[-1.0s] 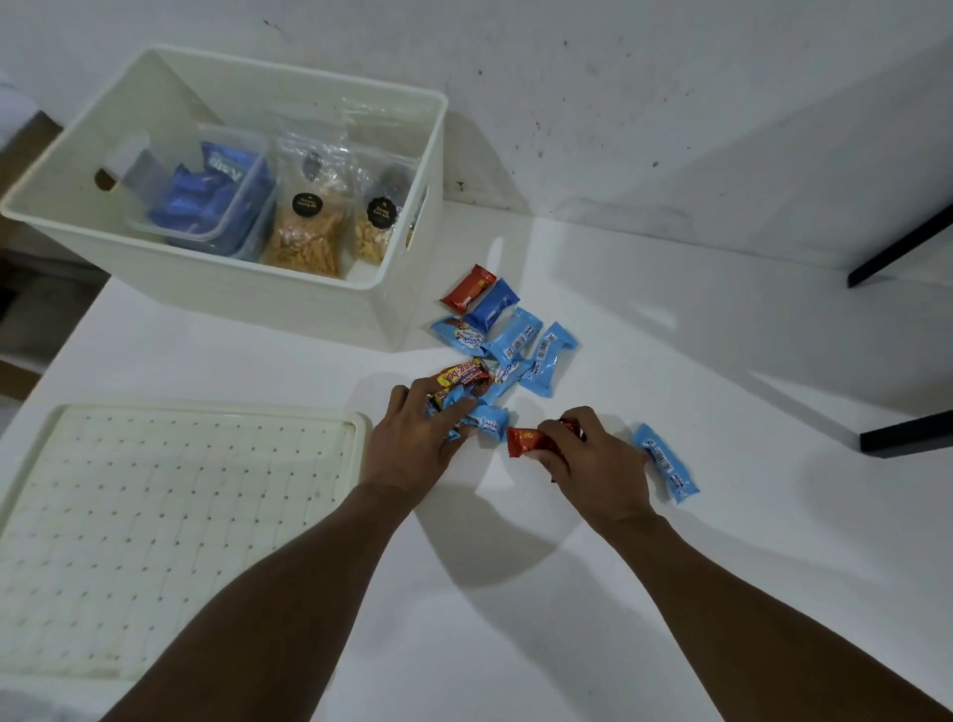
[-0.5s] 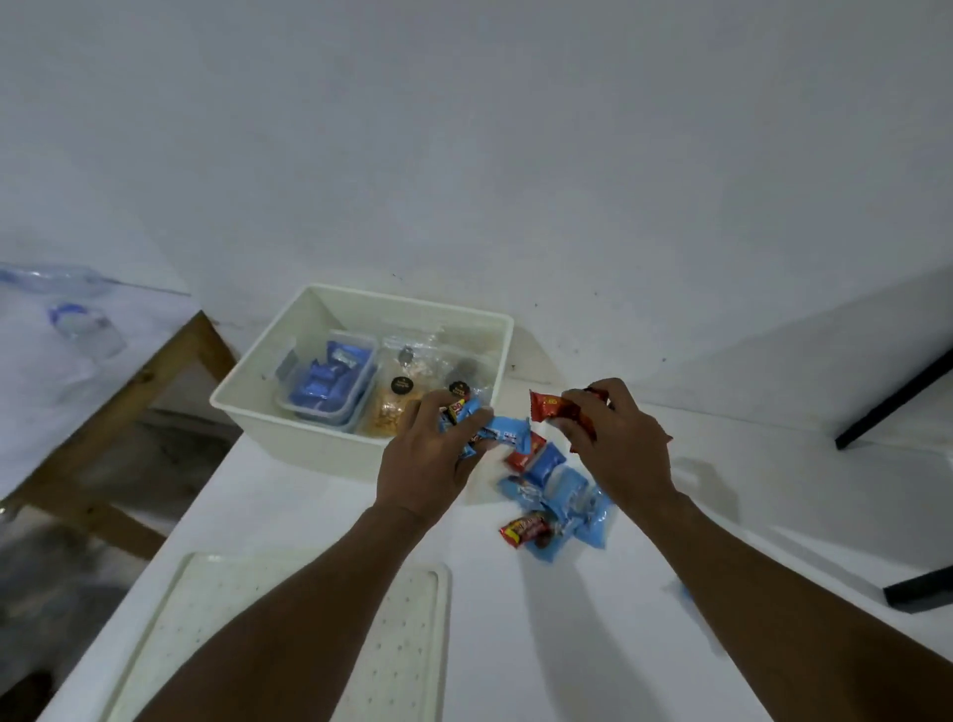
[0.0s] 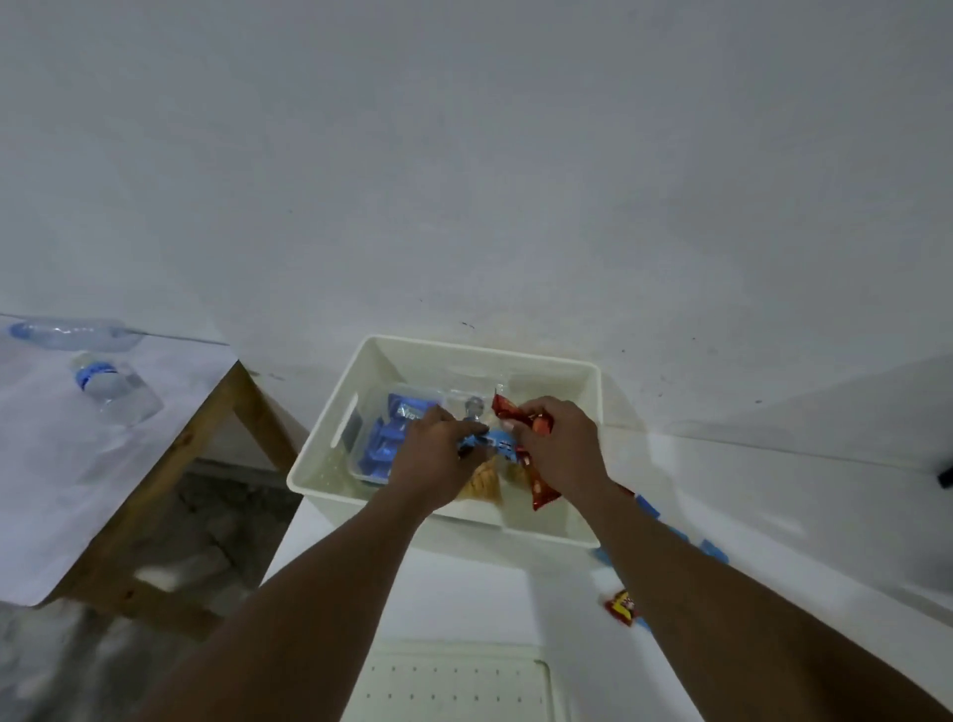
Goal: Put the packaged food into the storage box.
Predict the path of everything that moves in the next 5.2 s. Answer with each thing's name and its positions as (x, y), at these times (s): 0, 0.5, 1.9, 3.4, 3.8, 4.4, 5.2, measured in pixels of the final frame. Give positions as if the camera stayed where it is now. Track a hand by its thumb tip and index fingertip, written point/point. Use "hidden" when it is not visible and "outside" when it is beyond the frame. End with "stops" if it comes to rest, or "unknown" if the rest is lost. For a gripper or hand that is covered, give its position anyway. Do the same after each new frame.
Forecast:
bunch of light blue and brown snack packets: (485, 444) (490, 507) (490, 507) (490, 507) (490, 507) (490, 507) hidden
bunch of red snack packets: (529, 439) (521, 467) (512, 467) stops
bunch of dark blue and red snack packets: (640, 505) (640, 505) (639, 529) (650, 557) (690, 490) (492, 455) (473, 506)
bunch of light blue snack packets: (697, 546) (697, 546) (694, 568) (721, 574) (755, 510) (557, 425) (528, 498)
left hand: (492, 451)/(485, 427) (493, 488)/(496, 457) (663, 623)/(632, 519) (651, 600)/(662, 569) (707, 518)/(705, 495) (513, 457)/(509, 451) (479, 493)/(481, 449)
right hand: (507, 423)/(518, 416) (528, 464)/(519, 451) (668, 600)/(688, 534) (735, 598)/(729, 565) (765, 534)/(763, 501) (552, 439)/(550, 414) (529, 459)/(527, 439)

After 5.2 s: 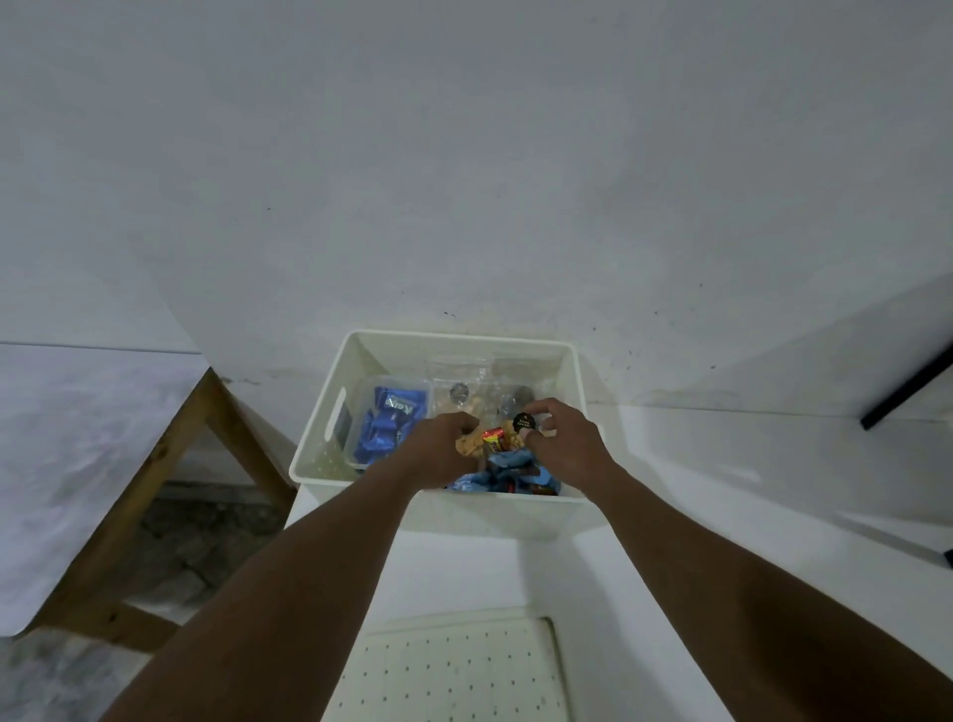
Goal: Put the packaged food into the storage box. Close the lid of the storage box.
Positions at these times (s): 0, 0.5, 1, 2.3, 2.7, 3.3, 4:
white perforated box lid: (444, 682) (444, 682) outside (479, 509) (465, 416) (449, 408) (444, 412)
left hand: (480, 467)/(476, 427) (431, 558)/(424, 531) outside (369, 550)/(321, 514) (375, 443)/(351, 423) (370, 434)/(338, 403) (489, 500)/(459, 442)
right hand: (526, 429)/(521, 412) (544, 563)/(535, 561) outside (613, 523)/(621, 497) (573, 432)/(581, 414) (563, 434)/(570, 411) (548, 499)/(540, 467)

